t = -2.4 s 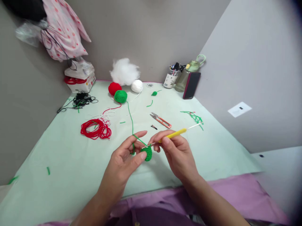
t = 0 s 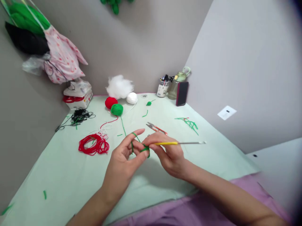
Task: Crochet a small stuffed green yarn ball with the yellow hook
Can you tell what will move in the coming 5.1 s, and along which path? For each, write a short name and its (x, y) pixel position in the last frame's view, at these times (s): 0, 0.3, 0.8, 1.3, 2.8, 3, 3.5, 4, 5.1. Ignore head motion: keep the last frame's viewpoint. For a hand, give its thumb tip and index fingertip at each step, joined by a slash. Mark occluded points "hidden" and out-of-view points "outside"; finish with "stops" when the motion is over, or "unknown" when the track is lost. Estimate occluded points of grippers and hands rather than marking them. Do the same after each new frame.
yellow crochet hook: (166, 143) (149, 136) (148, 136) (151, 133) (166, 144) (169, 148) (174, 173) (161, 206) (163, 148)
small green crochet piece: (146, 151) (143, 146) (141, 149) (141, 147) (139, 168) (137, 167) (136, 165) (142, 167) (139, 166)
left hand: (150, 149)/(144, 131) (145, 140)/(144, 133) (144, 145)/(143, 137) (145, 144)/(144, 136) (138, 163)/(128, 140) (137, 162)/(126, 140) (138, 162)/(127, 143) (141, 162)/(136, 141) (136, 159)/(136, 147)
right hand: (151, 148)/(142, 149) (143, 139)/(140, 144) (139, 142)/(139, 146) (141, 139)/(139, 140) (156, 149)/(146, 157) (156, 152)/(145, 160) (154, 169)/(140, 176) (143, 175)/(131, 177) (150, 151)/(143, 156)

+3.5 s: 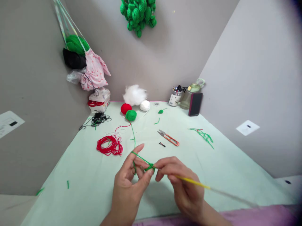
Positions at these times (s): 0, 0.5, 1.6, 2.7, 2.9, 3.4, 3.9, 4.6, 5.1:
yellow crochet hook: (190, 180) (177, 211) (178, 155) (180, 201) (185, 169) (169, 202) (183, 164) (181, 160) (188, 166)
small green crochet piece: (150, 168) (157, 171) (153, 170) (148, 163) (150, 164) (151, 164) (156, 173) (155, 172) (148, 169)
left hand: (153, 165)/(142, 147) (157, 166)/(150, 146) (151, 163)/(151, 152) (148, 159)/(141, 145) (150, 161)/(143, 148) (151, 162)/(147, 147) (155, 166)/(154, 152) (159, 170)/(154, 151) (150, 159)/(150, 149)
right hand: (169, 174)/(157, 178) (158, 179)/(148, 177) (166, 157)/(159, 161) (157, 176)/(148, 177) (165, 164)/(158, 171) (159, 179)/(146, 172) (166, 164)/(159, 168) (168, 162)/(161, 165) (167, 163)/(159, 161)

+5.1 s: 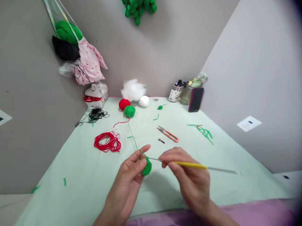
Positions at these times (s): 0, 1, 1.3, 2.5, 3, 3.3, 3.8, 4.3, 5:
yellow crochet hook: (189, 164) (189, 155) (193, 165) (191, 162) (181, 154) (178, 159) (187, 183) (193, 179) (184, 155)
small green crochet piece: (147, 166) (150, 168) (151, 167) (153, 172) (156, 179) (157, 179) (159, 174) (156, 171) (153, 172)
left hand: (148, 157)/(148, 146) (151, 158)/(146, 144) (150, 158)/(147, 145) (153, 162)/(151, 146) (158, 170)/(150, 141) (159, 168)/(149, 141) (158, 167)/(143, 140) (156, 165)/(140, 140) (153, 167)/(143, 140)
right hand: (166, 161)/(158, 160) (174, 154)/(164, 156) (173, 161)/(162, 162) (172, 162)/(162, 165) (171, 158)/(163, 162) (165, 164)/(156, 167) (163, 168)/(156, 164) (168, 170)/(158, 166) (171, 157)/(164, 162)

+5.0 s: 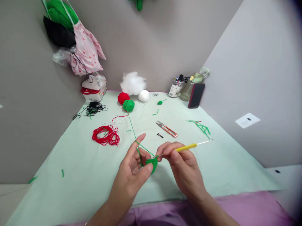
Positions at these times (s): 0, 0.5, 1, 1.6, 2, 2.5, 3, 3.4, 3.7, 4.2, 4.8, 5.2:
yellow crochet hook: (184, 148) (189, 153) (190, 199) (184, 160) (190, 161) (179, 145) (187, 160) (172, 196) (182, 154) (178, 147) (176, 146) (174, 150)
small green crochet piece: (152, 164) (149, 162) (150, 161) (152, 163) (145, 160) (150, 163) (147, 161) (151, 161) stops
left hand: (153, 160)/(143, 134) (152, 159)/(143, 135) (153, 158)/(143, 137) (153, 157)/(148, 137) (149, 153)/(149, 140) (150, 157)/(150, 143) (149, 159)/(148, 145) (152, 157)/(148, 140) (152, 157)/(150, 141) (151, 157)/(148, 140) (150, 156)/(145, 137) (152, 158)/(146, 139)
right hand: (171, 150)/(164, 155) (171, 155)/(162, 161) (158, 172)/(150, 165) (164, 156)/(156, 158) (167, 157)/(158, 155) (168, 147)/(160, 153) (167, 159)/(158, 163) (159, 168)/(149, 165) (163, 154)/(155, 156) (163, 149)/(156, 151) (164, 148)/(157, 151) (161, 152)/(155, 154)

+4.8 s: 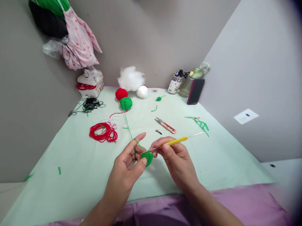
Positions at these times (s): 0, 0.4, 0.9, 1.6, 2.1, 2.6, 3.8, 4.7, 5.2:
yellow crochet hook: (175, 142) (172, 146) (177, 150) (178, 145) (185, 153) (165, 188) (178, 156) (177, 191) (179, 156)
small green crochet piece: (147, 158) (149, 159) (149, 159) (148, 157) (147, 159) (149, 156) (153, 161) (144, 160) (148, 158)
left hand: (148, 153)/(143, 133) (150, 154)/(145, 135) (150, 155)/(141, 133) (150, 152)/(139, 131) (149, 155)/(141, 134) (150, 155)/(142, 135) (156, 159)/(152, 138) (148, 157)/(146, 144) (151, 155)/(146, 136)
right hand: (163, 144)/(156, 147) (159, 149)/(153, 150) (161, 151)/(154, 153) (164, 145)/(157, 149) (168, 156)/(157, 159) (156, 162)/(145, 163) (159, 153)/(152, 155) (156, 168)/(144, 165) (159, 155)/(150, 155)

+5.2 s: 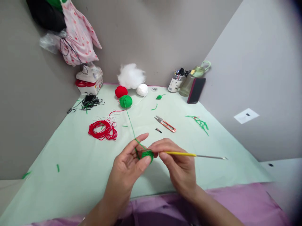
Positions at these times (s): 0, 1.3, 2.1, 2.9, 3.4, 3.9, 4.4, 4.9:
yellow crochet hook: (180, 154) (186, 146) (188, 161) (191, 163) (192, 174) (187, 207) (200, 178) (203, 198)
small green crochet piece: (148, 156) (147, 157) (148, 153) (149, 154) (150, 154) (152, 159) stops
left hand: (151, 153)/(146, 134) (146, 155)/(148, 140) (145, 155)/(147, 147) (145, 155)/(147, 150) (147, 157)/(150, 155) (153, 158)/(152, 142) (147, 159)/(149, 159) (147, 156)/(150, 148)
right hand: (159, 153)/(150, 153) (167, 149)/(158, 155) (163, 156)/(156, 156) (166, 159)/(158, 159) (168, 162)/(159, 160) (163, 173)/(152, 172) (172, 168)/(160, 166) (170, 176)/(158, 170)

